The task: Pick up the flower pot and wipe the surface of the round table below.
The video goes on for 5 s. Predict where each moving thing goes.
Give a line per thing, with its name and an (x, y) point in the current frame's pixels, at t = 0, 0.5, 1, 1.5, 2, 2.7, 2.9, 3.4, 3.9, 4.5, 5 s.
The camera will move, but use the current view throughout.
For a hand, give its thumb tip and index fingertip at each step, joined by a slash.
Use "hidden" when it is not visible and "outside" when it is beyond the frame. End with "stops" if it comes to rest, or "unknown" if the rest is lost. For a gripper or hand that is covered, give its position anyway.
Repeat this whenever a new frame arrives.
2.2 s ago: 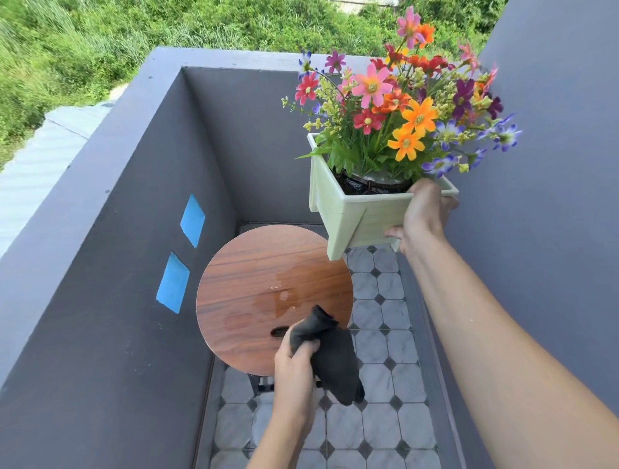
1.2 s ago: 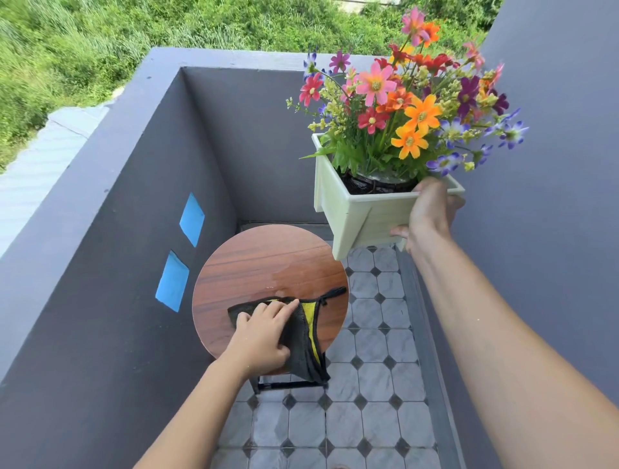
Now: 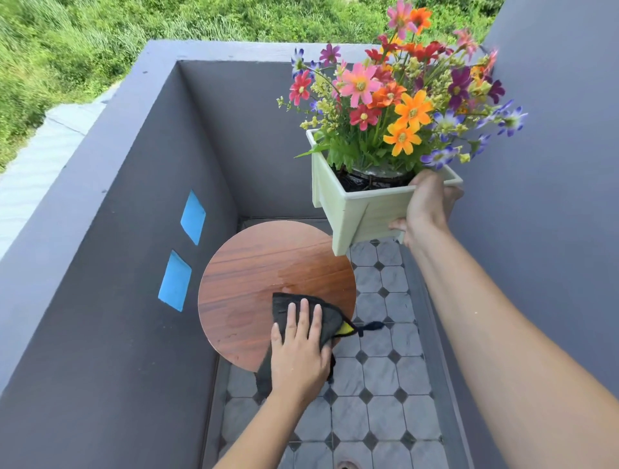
cream square pot of colorful flowers: (385, 160) (402, 159) (397, 160) (416, 157) (414, 150) (422, 158) (431, 160) (438, 163) (402, 159) (311, 211) (266, 249)
black and yellow rag: (302, 334) (306, 339) (227, 340) (234, 297) (321, 313) (227, 314) (231, 276) (314, 255) (310, 350) (182, 334) (186, 325)
left hand: (333, 347)/(321, 323) (317, 357)/(316, 335) (223, 342)/(217, 315) (254, 288)/(238, 265) (345, 312)/(342, 281) (236, 308)/(228, 283) (240, 261)/(229, 242) (339, 249)/(339, 227) (327, 376)/(339, 347) (166, 325)/(164, 310) (182, 271)/(197, 267)
right hand: (419, 184)/(431, 187) (431, 184)/(442, 188) (426, 184)/(438, 187) (446, 184)/(458, 187) (445, 177)/(457, 181) (453, 182)/(465, 184) (461, 185)/(473, 187) (468, 185)/(478, 187) (434, 182)/(445, 183) (355, 235)/(359, 228) (312, 269)/(309, 262)

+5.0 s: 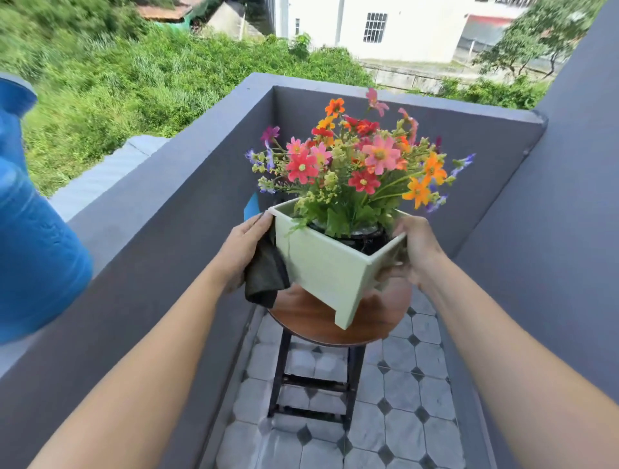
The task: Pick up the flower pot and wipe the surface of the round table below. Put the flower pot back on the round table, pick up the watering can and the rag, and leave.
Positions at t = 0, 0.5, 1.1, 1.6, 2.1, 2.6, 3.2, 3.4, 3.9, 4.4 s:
cream square pot of colorful flowers: (346, 218) (348, 199) (348, 195) (347, 200) (330, 213) stops
black and yellow rag: (264, 269) (284, 251) (295, 262) (286, 270) (103, 229) hidden hidden outside outside outside
left hand: (275, 217)/(286, 218) (298, 217)/(294, 207) (306, 228)/(297, 221) (294, 250)/(285, 233) (106, 188)/(81, 159) unknown
right hand: (392, 233)/(387, 231) (396, 198)/(386, 214) (402, 198)/(386, 206) (418, 215)/(405, 220) (226, 161)/(226, 176) unknown

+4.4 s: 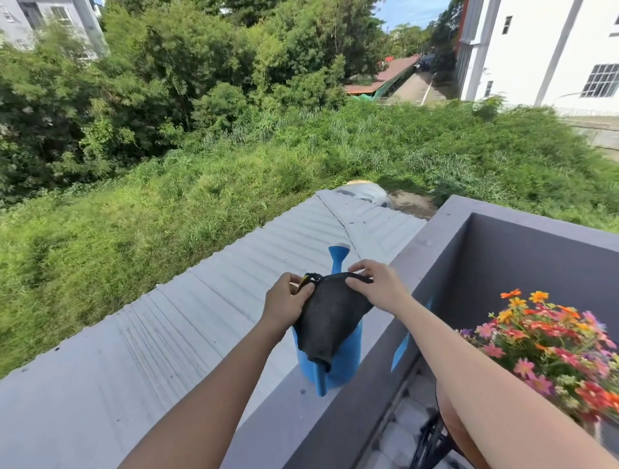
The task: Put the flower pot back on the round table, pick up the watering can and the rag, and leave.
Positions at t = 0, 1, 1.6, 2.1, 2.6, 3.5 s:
black and yellow rag: (329, 314) (348, 292) outside outside outside outside
blue watering can: (329, 353) (347, 331) outside outside outside outside
left hand: (314, 284)/(305, 283) (351, 273)/(339, 278) outside outside outside outside
right hand: (347, 278)/(347, 271) (378, 288)/(381, 274) outside outside outside outside

